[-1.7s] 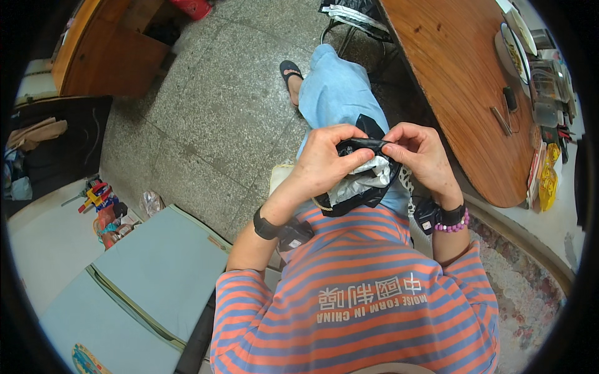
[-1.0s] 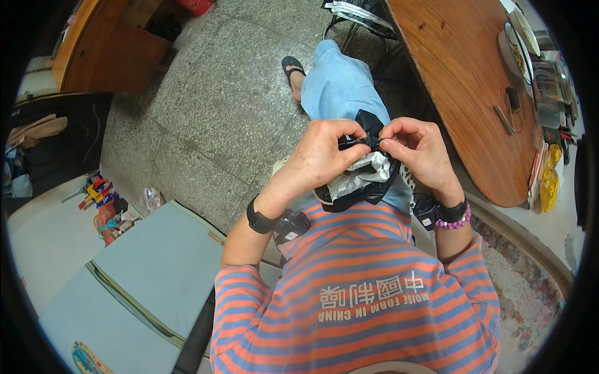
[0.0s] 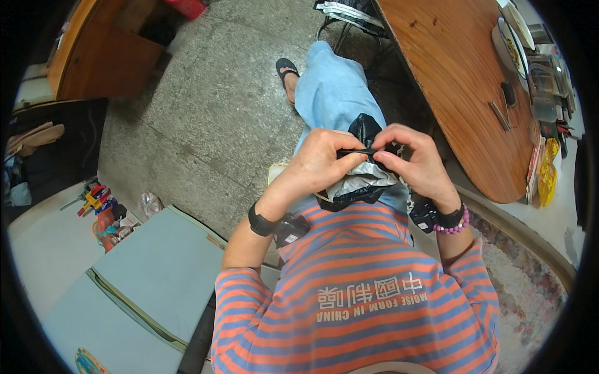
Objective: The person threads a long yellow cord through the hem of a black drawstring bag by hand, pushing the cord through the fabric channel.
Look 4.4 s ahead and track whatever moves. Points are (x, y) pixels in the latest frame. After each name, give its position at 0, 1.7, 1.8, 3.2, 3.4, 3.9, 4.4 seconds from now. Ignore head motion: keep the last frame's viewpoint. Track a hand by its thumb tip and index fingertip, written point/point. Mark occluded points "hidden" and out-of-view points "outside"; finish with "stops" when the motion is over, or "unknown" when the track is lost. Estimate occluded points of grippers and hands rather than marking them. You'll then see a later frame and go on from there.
left hand: (359, 158)/(360, 153) (356, 146)/(354, 143) (354, 146)/(353, 143) (342, 144)/(338, 139) (363, 145)/(360, 136) (360, 151)/(357, 140) (362, 158)/(361, 151)
right hand: (380, 157)/(382, 143) (366, 149)/(367, 145) (368, 153)/(368, 148) (397, 163)/(399, 148) (377, 148)/(378, 141) (377, 151)/(378, 147) (377, 150)/(377, 147)

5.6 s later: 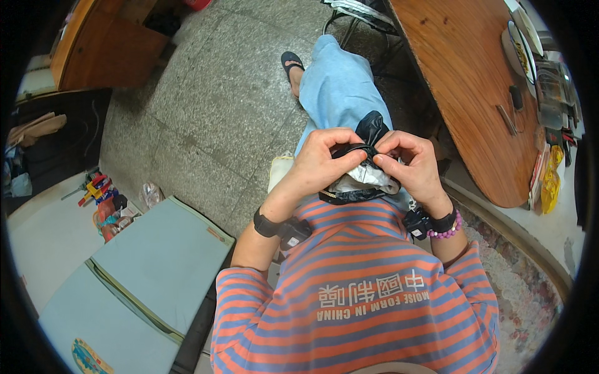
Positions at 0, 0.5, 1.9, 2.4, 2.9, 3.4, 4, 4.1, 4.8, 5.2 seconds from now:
black drawstring bag with white lining: (366, 163) (365, 163) (365, 161) (382, 141) (374, 149) (377, 123) (379, 135) (381, 136) (378, 137) (374, 138)
left hand: (361, 156)/(360, 154) (362, 161)/(361, 153) (361, 161)/(359, 157) (368, 150)/(365, 143) (357, 161)/(356, 154) (347, 152)/(350, 145) (349, 151)/(350, 148) (341, 146)/(343, 144) (363, 156)/(364, 147) (350, 147)/(350, 139)
right hand: (377, 158)/(378, 156) (375, 161)/(377, 157) (374, 166)/(376, 162) (378, 162)/(381, 152) (368, 169)/(368, 163) (362, 163)/(361, 153) (375, 171)/(376, 167) (379, 173)/(381, 168) (379, 157)/(379, 152) (384, 154)/(384, 150)

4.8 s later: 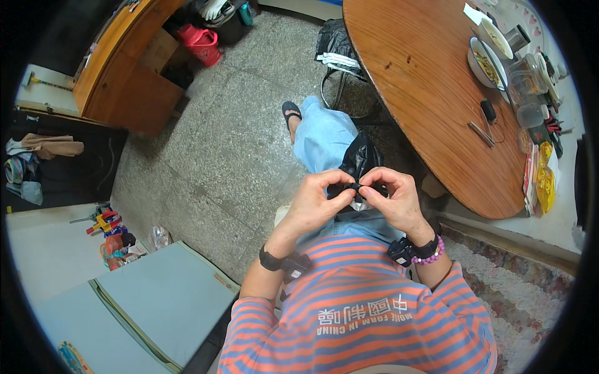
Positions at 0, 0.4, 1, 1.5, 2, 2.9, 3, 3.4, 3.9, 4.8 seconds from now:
black drawstring bag with white lining: (360, 173) (357, 174) (348, 190) (355, 190) (349, 174) (354, 183) (354, 182) (355, 183) (356, 182) (356, 177)
left hand: (349, 192)/(350, 184) (337, 185)/(336, 177) (348, 202)/(349, 194) (340, 191)/(339, 190) (340, 191)/(341, 183) (344, 196)/(345, 187) (340, 196)/(342, 187) (338, 190)/(341, 187) (348, 196)/(346, 187) (349, 199)/(348, 191)
right hand: (362, 189)/(362, 185) (367, 186)/(367, 183) (359, 201)/(360, 197) (375, 203)/(377, 199) (358, 190)/(358, 186) (365, 196)/(365, 191) (363, 197)/(364, 192) (370, 199)/(371, 194) (363, 194)/(363, 192) (363, 202)/(364, 192)

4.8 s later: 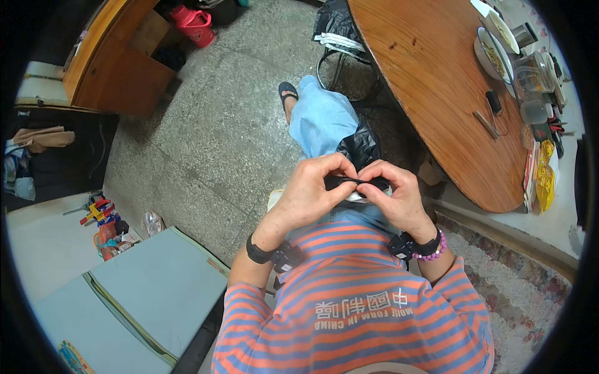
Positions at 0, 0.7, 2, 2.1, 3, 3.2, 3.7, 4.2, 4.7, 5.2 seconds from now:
black drawstring bag with white lining: (358, 163) (357, 163) (338, 188) (344, 192) (354, 196) (354, 194) (358, 188) stops
left hand: (350, 185)/(349, 177) (352, 190)/(354, 184) (303, 149)/(304, 146) (323, 157)/(324, 154) (353, 180)/(349, 174) (348, 179)/(344, 176) (352, 179)/(349, 174) (357, 178)/(357, 175) (342, 171)/(340, 169) (349, 179)/(350, 176)
right hand: (364, 189)/(366, 179) (362, 192)/(364, 188) (377, 219)/(375, 195) (379, 200)/(378, 173) (364, 181)/(366, 176) (369, 184)/(371, 179) (373, 186)/(374, 176) (364, 183)/(366, 177) (388, 189)/(392, 174) (363, 182)/(364, 177)

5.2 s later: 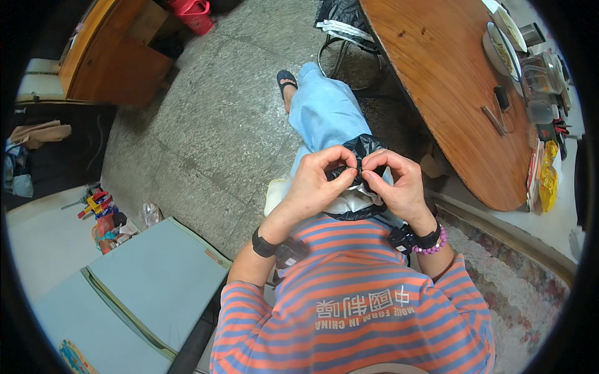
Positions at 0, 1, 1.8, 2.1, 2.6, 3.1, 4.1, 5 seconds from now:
black drawstring bag with white lining: (358, 180) (361, 179) (354, 172) (361, 172) (350, 189) (360, 190) (357, 182) (356, 179)
left hand: (352, 171)/(353, 167) (355, 170)/(355, 161) (330, 167)/(331, 160) (350, 177)/(347, 165) (326, 187)/(317, 176) (357, 189)/(357, 181) (344, 176)/(340, 174) (327, 160)/(326, 159)
right hand: (366, 174)/(368, 169) (367, 175)/(369, 168) (396, 191)/(398, 181) (367, 176)/(370, 169) (368, 190)/(370, 184) (366, 189)/(369, 182) (381, 192)/(384, 174) (389, 196)/(391, 193)

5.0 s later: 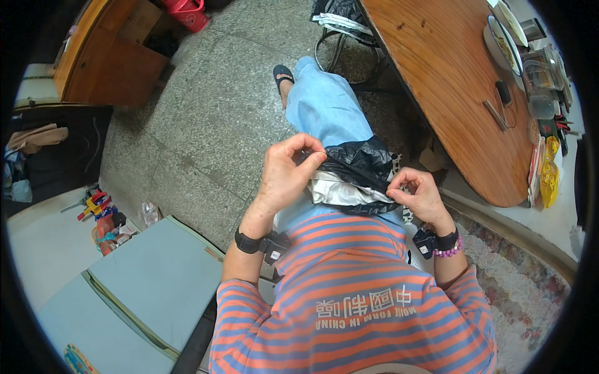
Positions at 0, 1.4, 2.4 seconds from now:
left hand: (324, 156)/(323, 155) (347, 168)/(348, 161) (320, 160)/(319, 154)
right hand: (388, 192)/(390, 188) (368, 177)/(370, 165) (383, 193)/(385, 190)

